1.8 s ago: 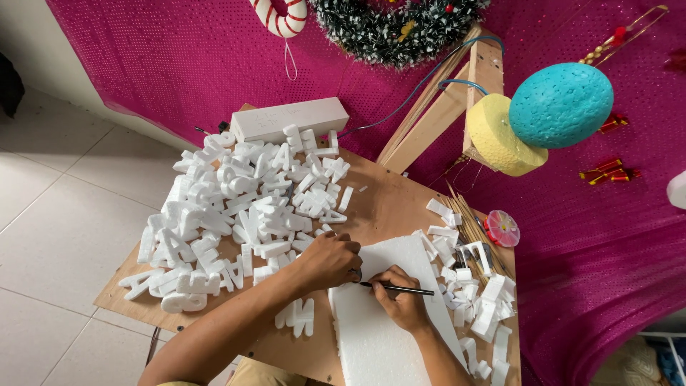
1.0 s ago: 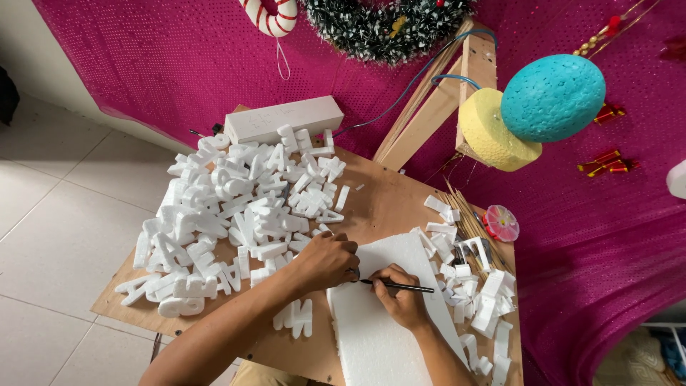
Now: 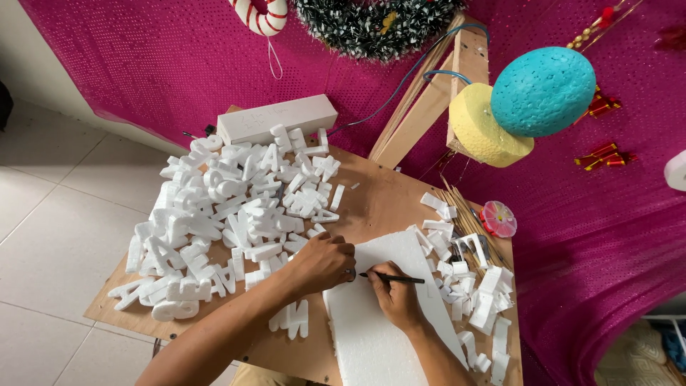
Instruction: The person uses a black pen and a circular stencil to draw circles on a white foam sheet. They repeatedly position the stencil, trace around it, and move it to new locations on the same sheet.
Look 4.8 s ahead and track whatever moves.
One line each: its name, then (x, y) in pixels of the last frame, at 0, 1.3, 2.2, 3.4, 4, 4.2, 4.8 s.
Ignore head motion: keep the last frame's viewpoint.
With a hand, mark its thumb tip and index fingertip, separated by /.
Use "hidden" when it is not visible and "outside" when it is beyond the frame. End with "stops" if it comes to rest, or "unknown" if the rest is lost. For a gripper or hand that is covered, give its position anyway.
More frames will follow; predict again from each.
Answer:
black pen: (393, 278) (389, 277) (388, 280) (383, 265) (377, 272) (374, 275) (368, 275)
left hand: (349, 267)/(338, 270) (351, 272)/(348, 271) (351, 272)/(347, 271) (346, 271)/(352, 271) (342, 265)/(349, 270) stops
right hand: (372, 274)/(369, 274) (368, 275)/(368, 278) (367, 278)/(367, 284) (362, 271)/(360, 277) (354, 273)/(354, 277) (352, 274)/(353, 277) (348, 272)/(351, 276)

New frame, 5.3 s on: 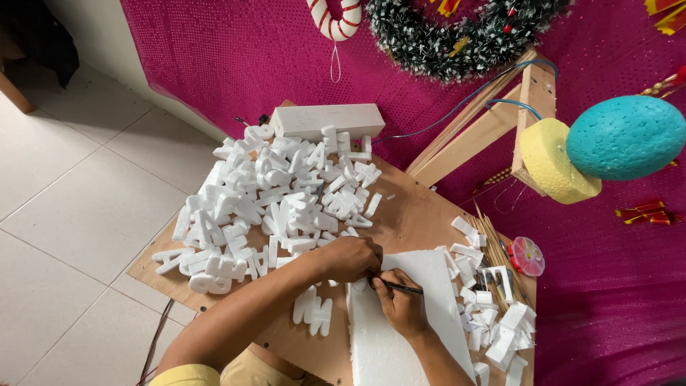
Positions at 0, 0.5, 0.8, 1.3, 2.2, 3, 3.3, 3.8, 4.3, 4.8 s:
black pen: (397, 285) (399, 285) (398, 285) (399, 283) (427, 287) (417, 289) (418, 284) (416, 259) (424, 262) (428, 262)
left hand: (369, 270)/(371, 276) (371, 271)/(374, 277) (371, 272)/(374, 277) (370, 271)/(375, 277) (372, 269)/(380, 278) (363, 277)/(375, 277) (373, 318)/(381, 283) stops
right hand: (378, 280)/(379, 284) (379, 279)/(380, 285) (379, 279)/(380, 286) (380, 280)/(381, 287) (413, 275)/(408, 256) (405, 272)/(396, 263) (406, 270)/(397, 260) (398, 258)/(385, 269) (409, 259)/(393, 267) (413, 255)/(397, 254)

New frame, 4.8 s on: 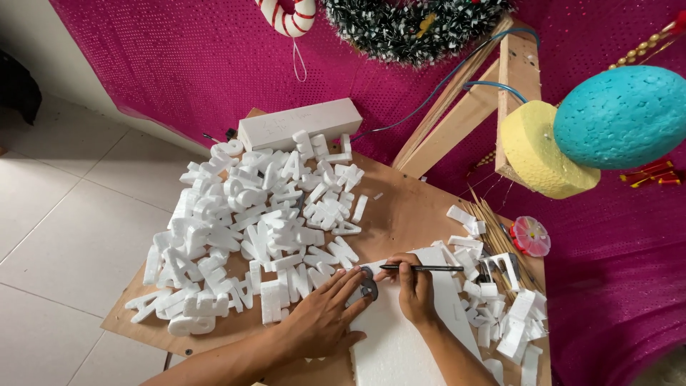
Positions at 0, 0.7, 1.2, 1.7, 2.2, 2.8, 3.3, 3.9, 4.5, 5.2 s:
black pen: (421, 268) (414, 270) (413, 270) (406, 274) (393, 273) (392, 273) (391, 274) (392, 275) (392, 275) (410, 270)
right hand: (404, 263)/(388, 263) (395, 267)/(382, 258) (395, 267)/(382, 258) (388, 273)/(378, 279) (373, 278)/(371, 286) (373, 277)/(371, 285) (374, 277)/(371, 284) (374, 278)/(372, 285) (373, 278)/(369, 283) (390, 271)/(379, 275)

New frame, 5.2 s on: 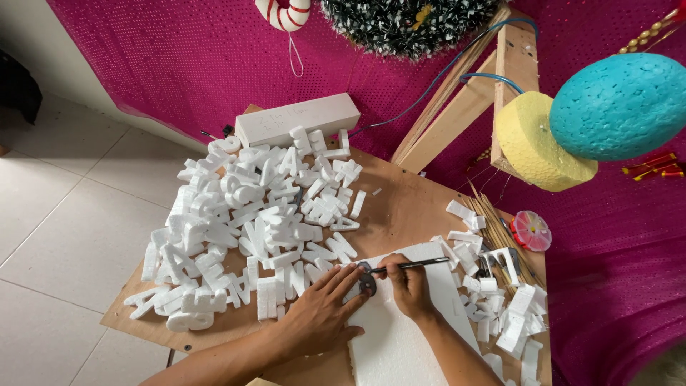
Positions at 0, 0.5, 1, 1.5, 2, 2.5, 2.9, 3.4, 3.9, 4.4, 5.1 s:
black pen: (408, 265) (401, 265) (396, 270) (390, 269) stops
right hand: (389, 265)/(377, 270) (383, 264)/(372, 260) (376, 268)/(366, 268) (371, 271)/(368, 276) (369, 270)/(367, 276) (369, 271)/(366, 275) (368, 270)/(366, 276) (369, 269)/(365, 273) (372, 265)/(364, 265) stops

